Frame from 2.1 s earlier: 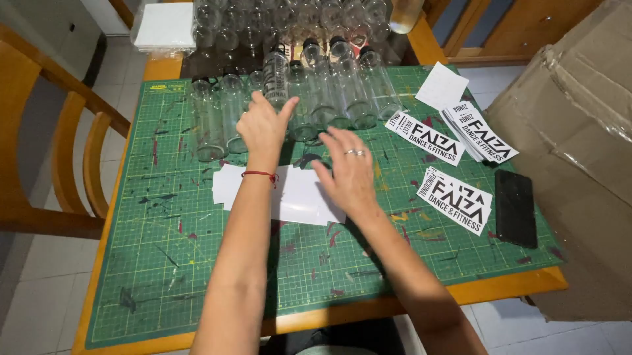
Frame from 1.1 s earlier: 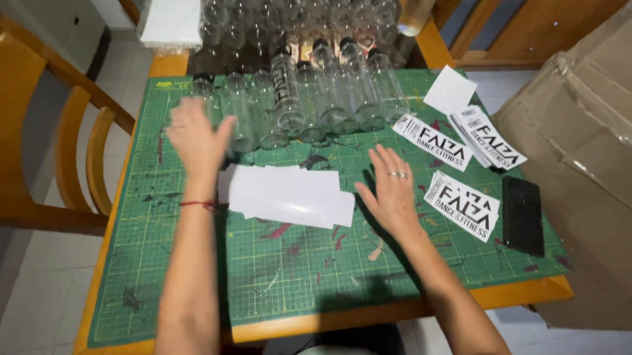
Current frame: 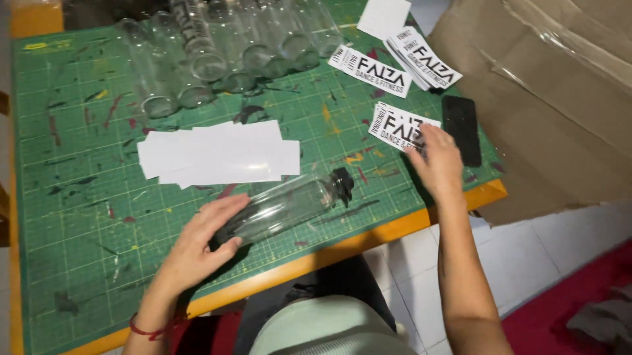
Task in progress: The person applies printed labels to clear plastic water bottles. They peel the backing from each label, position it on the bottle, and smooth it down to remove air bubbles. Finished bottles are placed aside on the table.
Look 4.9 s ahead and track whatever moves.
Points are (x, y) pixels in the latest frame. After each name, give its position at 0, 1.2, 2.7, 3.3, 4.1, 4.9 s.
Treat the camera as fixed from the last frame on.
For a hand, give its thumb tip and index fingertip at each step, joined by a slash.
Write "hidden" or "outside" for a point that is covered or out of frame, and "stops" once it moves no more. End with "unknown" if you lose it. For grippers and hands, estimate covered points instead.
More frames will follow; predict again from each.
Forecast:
FAIZA Funcional printed label: (400, 130) (382, 151) (279, 119) (274, 119) stops
left hand: (239, 238)/(247, 203) (243, 240)/(222, 186) (278, 164)/(269, 122) (279, 174)/(266, 126) stops
right hand: (407, 148)/(422, 125) (410, 146)/(403, 127) (268, 137)/(269, 128) stops

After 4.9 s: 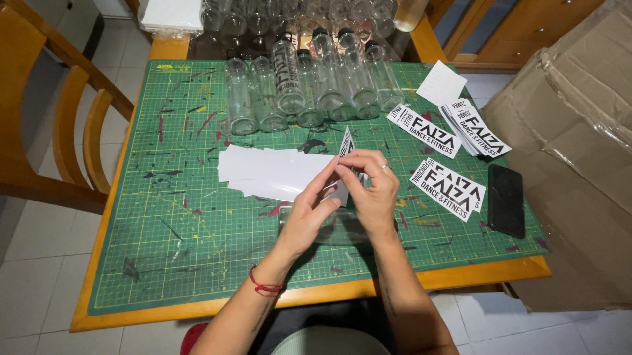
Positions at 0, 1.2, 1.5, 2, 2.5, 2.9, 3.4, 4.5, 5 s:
FAIZA Funcional printed label: (346, 151) (343, 150) (334, 159) (369, 140) (421, 171) (381, 202) (346, 216) (331, 255) (329, 229)
white label backing sheet: hidden hidden (325, 170) (293, 144) (278, 173) stops
left hand: (339, 201)/(336, 159) (332, 182)/(334, 161) (318, 170)/(321, 168) (252, 155)/(253, 158) (223, 171)/(214, 161) (356, 222)/(356, 190) (308, 207)/(317, 195) (288, 247)/(285, 246) (291, 220)/(286, 220)
right hand: (338, 165)/(340, 161) (339, 170)/(338, 167) (346, 163)/(344, 166) (412, 154)/(407, 154) (449, 173)/(441, 170) (346, 233)/(346, 224) (391, 214)/(391, 209) (373, 249)/(378, 253) (370, 225)/(375, 228)

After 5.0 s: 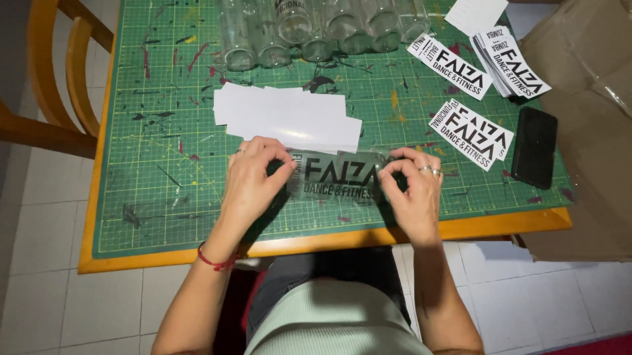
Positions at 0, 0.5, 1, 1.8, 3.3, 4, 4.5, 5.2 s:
clear plastic bottle with black cap: (336, 171) (336, 171) (336, 171) (336, 171) (336, 171) (336, 171) (336, 171) (339, 155)
FAIZA Funcional printed label: (336, 177) (336, 172) (336, 167) (336, 161) stops
left hand: (294, 166)/(289, 167) (295, 162)/(289, 165) (295, 157)/(289, 160) (293, 152)/(287, 153) (293, 150)/(286, 152) stops
right hand: (382, 173)/(387, 177) (380, 165)/(384, 167) (379, 160)/(382, 163) (377, 156)/(380, 158) (376, 152)/(381, 154) stops

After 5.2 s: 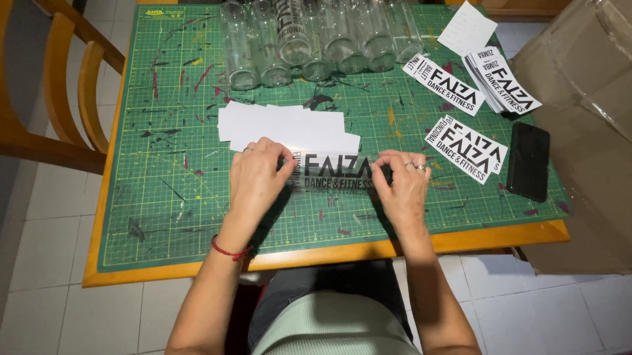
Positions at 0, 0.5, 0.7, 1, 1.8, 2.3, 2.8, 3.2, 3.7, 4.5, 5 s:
left hand: (293, 162)/(287, 165) (277, 159)/(273, 149) (274, 182)/(280, 145) (295, 202)/(291, 156) (297, 205)/(291, 162) (298, 204)/(292, 161) (297, 205)/(293, 162) (296, 204)/(292, 162) (301, 204)/(298, 157) (332, 178)/(333, 154) (318, 201)/(317, 157)
right hand: (373, 166)/(379, 167) (373, 166)/(379, 166) (373, 166)/(379, 166) (377, 168)/(384, 166) (320, 207)/(337, 168) (307, 214)/(322, 173) (311, 202)/(323, 163) (350, 186)/(372, 154) (285, 199)/(294, 165) (336, 182)/(339, 152) (357, 195)/(358, 151)

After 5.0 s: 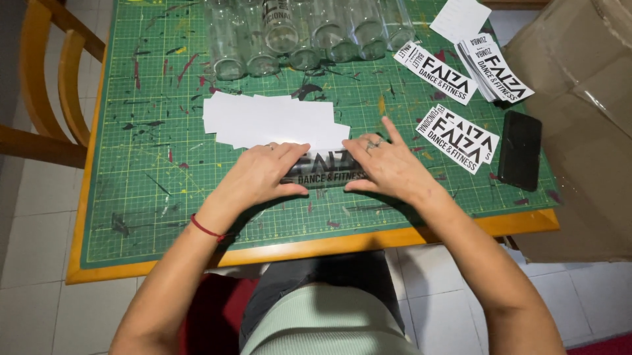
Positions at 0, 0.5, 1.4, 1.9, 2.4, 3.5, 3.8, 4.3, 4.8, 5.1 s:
clear plastic bottle with black cap: (329, 168) (325, 169) (331, 170) (276, 128) (159, 18) (191, 23) stops
clear plastic bottle with black cap: (226, 37) (226, 37) (226, 37) (226, 37) (226, 37) (221, 23) (214, 7) (207, 5) (342, 188) (338, 180)
FAIZA Funcional printed label: (325, 169) (318, 170) (328, 172) (273, 141) (161, 25) (197, 29) stops
left hand: (307, 196)/(305, 150) (306, 177)/(305, 150) (294, 199)/(298, 153) (258, 191)/(234, 140) (188, 57)/(147, 54) (227, 51)/(231, 28) (220, 34)/(216, 9) (208, 49)/(205, 12) (287, 221)/(309, 218) (275, 195)/(297, 189)
right hand: (347, 189)/(347, 144) (328, 179)/(325, 144) (360, 190)/(363, 147) (366, 166)/(389, 123) (344, 187)/(352, 163) (344, 188)/(348, 169) (344, 187)/(347, 169) (344, 188)/(347, 172) (421, 157)/(407, 136) (392, 176)/(400, 160)

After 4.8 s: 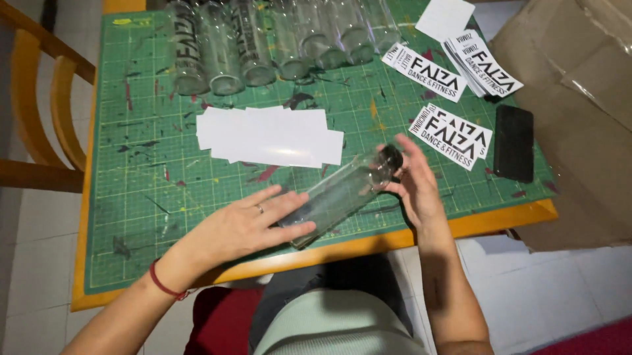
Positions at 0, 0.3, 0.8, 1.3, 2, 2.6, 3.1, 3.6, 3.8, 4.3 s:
clear plastic bottle with black cap: (341, 195) (336, 187) (336, 195) (340, 199) (331, 205) stops
FAIZA Funcional printed label: (446, 139) (446, 139) (443, 134) (431, 141) (322, 122) (330, 118) (333, 119) (336, 119) (331, 119) (329, 118)
left hand: (288, 233)/(309, 228) (275, 207)/(295, 200) (276, 213)/(299, 203) (293, 223)/(304, 196) (295, 125)/(298, 114) (311, 149)/(321, 120) (322, 163)/(324, 119) (326, 171)/(327, 120) (325, 178)/(324, 126) (323, 178)/(323, 129)
right hand: (417, 158)/(401, 138) (389, 179)/(396, 162) (442, 155)/(467, 132) (455, 145)/(454, 132) (362, 126)/(363, 105) (313, 139)/(319, 127) (319, 137)/(324, 129) (322, 140)/(329, 131) (326, 138)/(329, 130) (327, 136)/(326, 133)

